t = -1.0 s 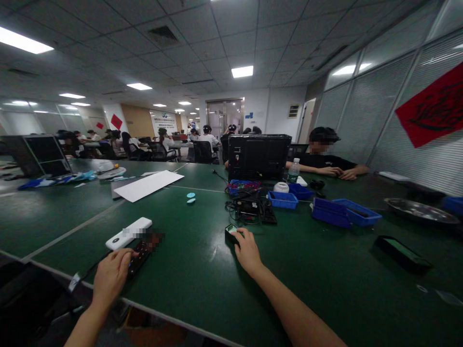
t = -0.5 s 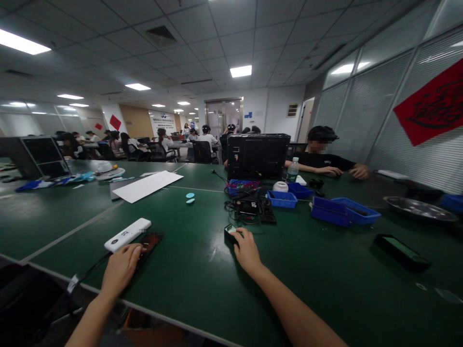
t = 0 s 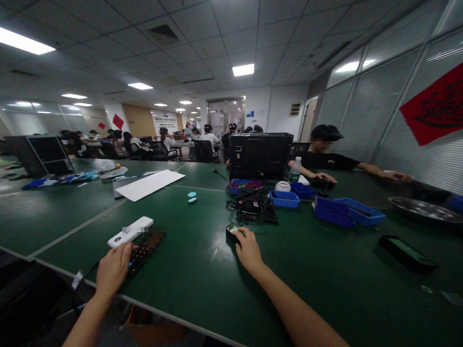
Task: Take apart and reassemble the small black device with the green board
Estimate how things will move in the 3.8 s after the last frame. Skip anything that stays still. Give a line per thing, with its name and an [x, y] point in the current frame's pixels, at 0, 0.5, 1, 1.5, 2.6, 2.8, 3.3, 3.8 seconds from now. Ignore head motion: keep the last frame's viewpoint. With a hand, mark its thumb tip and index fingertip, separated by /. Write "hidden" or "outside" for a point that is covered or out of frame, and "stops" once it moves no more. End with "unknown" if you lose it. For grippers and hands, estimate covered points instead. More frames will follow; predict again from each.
left hand: [129, 248]/[134, 247] [137, 246]/[140, 245] [127, 250]/[132, 249] [125, 249]/[130, 248] [137, 251]/[140, 247] [141, 248]/[143, 243] [130, 254]/[121, 251] [115, 262]/[112, 259]

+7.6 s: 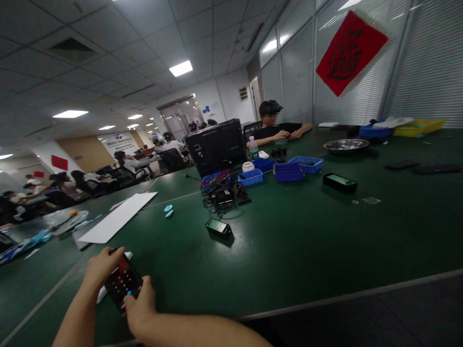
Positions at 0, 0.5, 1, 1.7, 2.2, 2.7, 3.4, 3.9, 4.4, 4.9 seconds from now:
smartphone: [124, 282] [125, 281] [125, 280] [125, 281] [122, 287] [131, 280] [131, 279] [133, 270] stops
small black device casing: [219, 231] [219, 231] [219, 231] [219, 231] [219, 231] [219, 231] [219, 231] [216, 229] [228, 229] [241, 226]
green circuit board: [218, 227] [218, 227] [218, 227] [218, 227] [218, 227] [218, 227] [218, 227] [215, 225] [227, 225] [240, 222]
right hand: [128, 301]/[136, 283] [129, 294]/[140, 277] [127, 292]/[142, 275] [127, 294]/[138, 280] [127, 298]/[125, 299] [130, 307]/[127, 299] [190, 249]/[184, 243] [222, 233]/[219, 218] [229, 236]/[229, 222] [240, 232]/[243, 211]

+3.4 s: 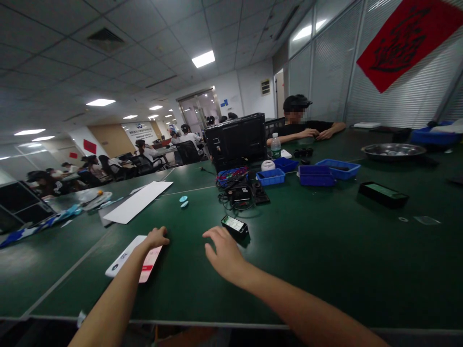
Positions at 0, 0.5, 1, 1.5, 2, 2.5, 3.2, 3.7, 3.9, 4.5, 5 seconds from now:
smartphone: [149, 263] [157, 252] stops
small black device casing: [235, 229] [232, 227] [244, 228] [259, 227] [262, 221] [264, 216] [262, 217] [295, 210] [305, 208] [305, 210] [312, 209]
green circuit board: [234, 224] [231, 222] [244, 224] [259, 222] [261, 215] hidden hidden hidden hidden hidden hidden
left hand: [167, 242]/[166, 235] [195, 231]/[194, 222] [238, 222]/[234, 212] [253, 220]/[256, 215] [250, 221]/[252, 217] [257, 227]/[257, 216] [250, 224]/[251, 218] [252, 225]/[253, 221] stops
right hand: [208, 245]/[202, 238] [240, 233]/[237, 217] [247, 237]/[247, 222] [259, 234]/[263, 212] [270, 229]/[265, 211] [266, 226]/[267, 209] [265, 226]/[259, 211] [298, 220]/[299, 202] [303, 216]/[316, 200] [303, 217]/[315, 202] [312, 218]/[322, 202]

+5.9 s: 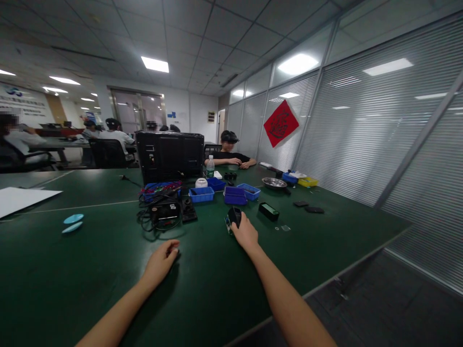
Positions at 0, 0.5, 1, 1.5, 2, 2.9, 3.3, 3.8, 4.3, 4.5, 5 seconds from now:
small black device casing: [235, 218] [216, 225] [221, 232] [220, 230] [217, 233] [216, 235] [221, 236] [223, 237] [229, 245] [227, 242] [227, 240]
green circuit board: [229, 226] [229, 226] [247, 220] [245, 222] [238, 223] [242, 222] [243, 222] [235, 223] [235, 225] [234, 225] [233, 218]
left hand: [177, 250]/[179, 244] [198, 248]/[197, 239] [210, 246]/[210, 237] [230, 245]/[233, 233] [218, 236]/[214, 237] [213, 233]/[206, 232] [226, 249]/[223, 241] [217, 243]/[211, 221] [223, 252]/[221, 229] [222, 251]/[220, 233] [220, 250]/[218, 233]
right hand: [235, 222]/[243, 212] [218, 229]/[222, 218] [233, 220]/[239, 216] [239, 222]/[245, 226] [236, 230]/[241, 223] [243, 221]/[245, 225] [239, 226]/[244, 221] [236, 229]/[238, 221] [239, 232]/[238, 221] [238, 231]/[238, 223] [239, 225]/[236, 216]

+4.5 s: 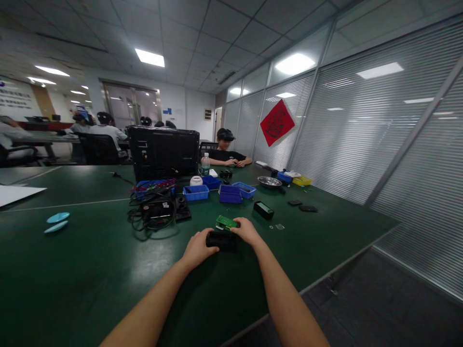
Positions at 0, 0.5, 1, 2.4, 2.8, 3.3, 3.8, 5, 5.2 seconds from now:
small black device casing: [221, 241] [221, 238] [221, 239] [220, 239] [218, 235] [228, 226] [221, 225] [199, 230] [198, 230]
green circuit board: [227, 224] [226, 217] [222, 229] [220, 233] [218, 230] [227, 222] [218, 228] hidden hidden
left hand: [215, 249]/[214, 231] [214, 249]/[212, 232] [214, 248]/[211, 232] [213, 247]/[210, 230] [206, 239]/[204, 225] [206, 237]/[204, 226] [206, 237]/[204, 226] [206, 234]/[197, 220] [201, 236]/[194, 220]
right hand: [232, 230]/[232, 221] [234, 224]/[230, 214] [232, 234]/[226, 226] [229, 238]/[223, 225] [222, 239]/[224, 231] [228, 229]/[233, 221] [222, 233]/[225, 220] [212, 227]/[209, 223] [214, 227]/[213, 223]

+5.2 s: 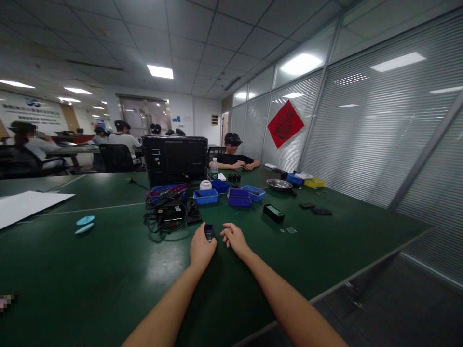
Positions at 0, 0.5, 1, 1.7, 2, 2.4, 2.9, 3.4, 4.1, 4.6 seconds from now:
small black device casing: [209, 233] [185, 238] [127, 244] [119, 246] [124, 245] [132, 244] [136, 244] [136, 245] [79, 252] [63, 254]
left hand: [212, 239]/[205, 224] [185, 245]/[184, 232] [131, 247]/[125, 239] [125, 249]/[108, 240] [129, 249]/[115, 239] [135, 248]/[123, 237] [138, 247]/[128, 236] [132, 244]/[129, 242] [90, 251]/[52, 247] [79, 255]/[44, 259]

